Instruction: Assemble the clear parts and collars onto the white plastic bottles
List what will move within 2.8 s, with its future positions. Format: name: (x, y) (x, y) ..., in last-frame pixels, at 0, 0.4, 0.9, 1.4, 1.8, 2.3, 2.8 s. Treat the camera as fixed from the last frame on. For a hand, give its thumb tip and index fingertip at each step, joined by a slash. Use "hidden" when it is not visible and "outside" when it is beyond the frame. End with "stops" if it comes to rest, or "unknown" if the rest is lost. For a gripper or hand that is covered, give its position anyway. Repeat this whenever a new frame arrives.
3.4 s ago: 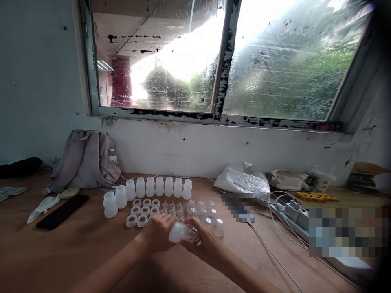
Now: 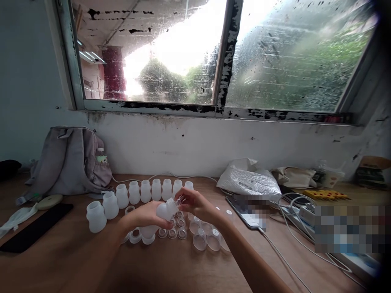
white plastic bottle: (163, 212) (166, 214) (160, 206) (152, 199) (171, 205) (193, 180) (202, 196)
white collar with clear nipple: (173, 206) (176, 207) (186, 201) (171, 251) stops
left hand: (172, 227)/(172, 218) (173, 230)/(172, 217) (167, 193)/(169, 198) (156, 185)/(157, 188) (181, 215)/(172, 197) (175, 216)/(173, 206) (171, 252)/(174, 245)
right hand: (178, 207)/(177, 202) (178, 198)/(183, 203) (190, 196)/(189, 192) (175, 238)/(170, 234) (175, 201)/(176, 199) (202, 180)/(202, 180) (207, 192)/(203, 191)

